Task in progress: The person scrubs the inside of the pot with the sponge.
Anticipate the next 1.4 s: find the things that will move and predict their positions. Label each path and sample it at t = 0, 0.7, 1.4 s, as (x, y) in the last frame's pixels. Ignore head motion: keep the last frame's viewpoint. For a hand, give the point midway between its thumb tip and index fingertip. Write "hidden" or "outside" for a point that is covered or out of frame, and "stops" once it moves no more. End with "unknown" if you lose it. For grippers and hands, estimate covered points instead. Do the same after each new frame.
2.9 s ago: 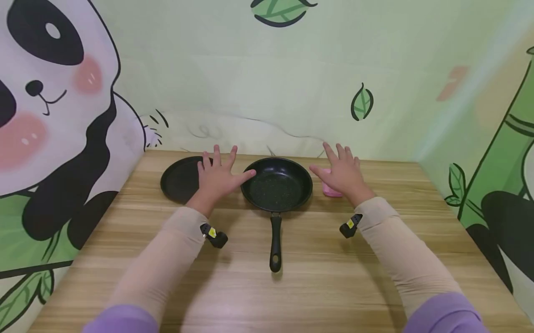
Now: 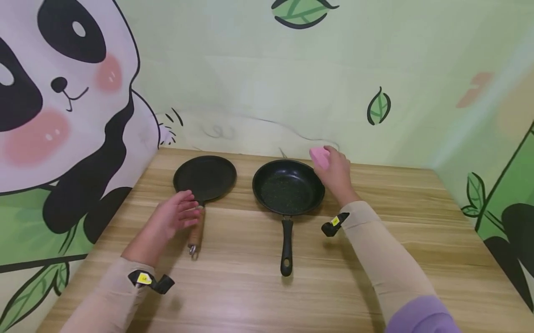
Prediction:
pink sponge: (320, 157) (264, 152) (226, 181)
left hand: (197, 192) (204, 207) (201, 219)
right hand: (313, 156) (262, 152) (230, 179)

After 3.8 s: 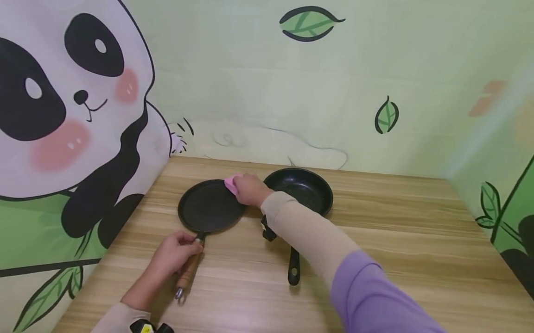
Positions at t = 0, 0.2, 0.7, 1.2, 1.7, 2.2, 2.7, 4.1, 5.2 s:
pink sponge: (232, 185) (232, 191) (219, 215) (196, 216) (189, 207) (191, 199) (198, 193) (201, 214) (198, 200)
right hand: (236, 188) (237, 194) (226, 216) (203, 218) (197, 208) (196, 199) (204, 193) (208, 214) (205, 201)

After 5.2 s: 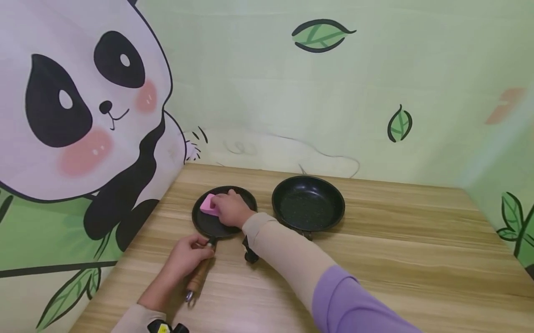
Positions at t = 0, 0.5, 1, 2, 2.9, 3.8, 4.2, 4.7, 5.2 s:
pink sponge: (210, 205) (216, 208) (225, 210) (202, 213) (226, 195) (236, 188) (233, 186) (240, 202) (222, 224)
right hand: (217, 206) (224, 208) (232, 210) (211, 214) (232, 196) (241, 189) (237, 191) (245, 203) (229, 221)

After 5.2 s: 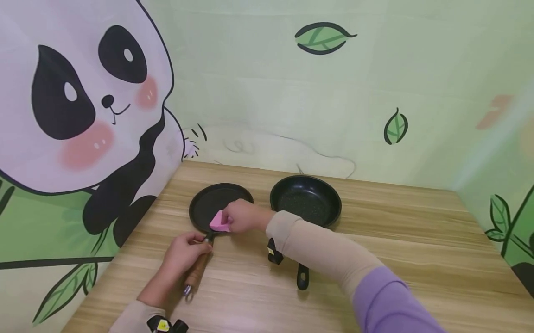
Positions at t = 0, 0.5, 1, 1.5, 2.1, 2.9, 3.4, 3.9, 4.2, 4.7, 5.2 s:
pink sponge: (220, 222) (215, 205) (235, 192) (267, 185) (302, 212) (273, 200) (280, 181) (314, 178) (328, 187) (328, 206) (306, 221)
left hand: (210, 238) (212, 232) (217, 219) (259, 221) (301, 240) (306, 247) stops
right hand: (228, 219) (221, 206) (241, 193) (271, 187) (303, 213) (275, 203) (281, 182) (312, 179) (324, 189) (326, 207) (306, 215)

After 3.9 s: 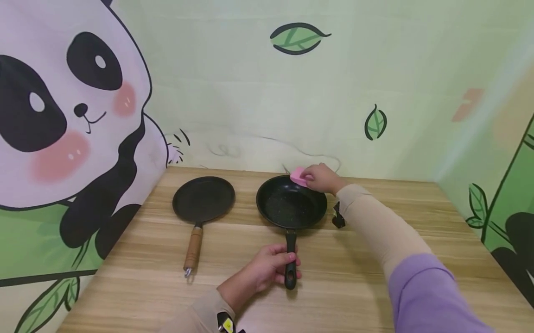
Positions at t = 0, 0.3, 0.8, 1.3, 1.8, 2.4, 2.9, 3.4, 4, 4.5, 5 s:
pink sponge: (300, 177) (313, 185) (313, 204) (292, 220) (274, 215) (268, 198) (277, 188) (296, 184) (301, 202) (305, 220) (289, 220)
right hand: (297, 179) (310, 188) (312, 205) (292, 214) (271, 210) (265, 196) (276, 190) (295, 184) (307, 201) (301, 214) (280, 214)

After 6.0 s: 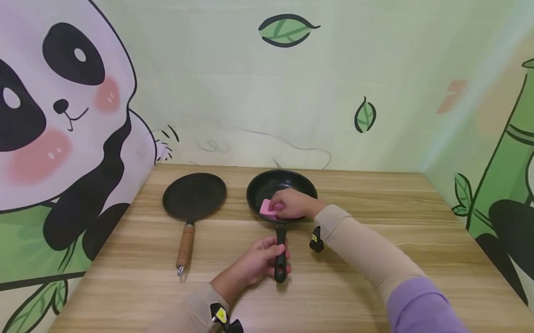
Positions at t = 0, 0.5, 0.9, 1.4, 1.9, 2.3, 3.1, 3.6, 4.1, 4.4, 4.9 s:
pink sponge: (270, 208) (261, 197) (267, 192) (278, 188) (282, 200) (271, 209) (266, 190) (276, 190) (285, 201) (283, 190) (280, 181)
right hand: (270, 208) (262, 197) (266, 192) (277, 188) (281, 200) (271, 208) (266, 191) (275, 189) (284, 199) (282, 190) (279, 181)

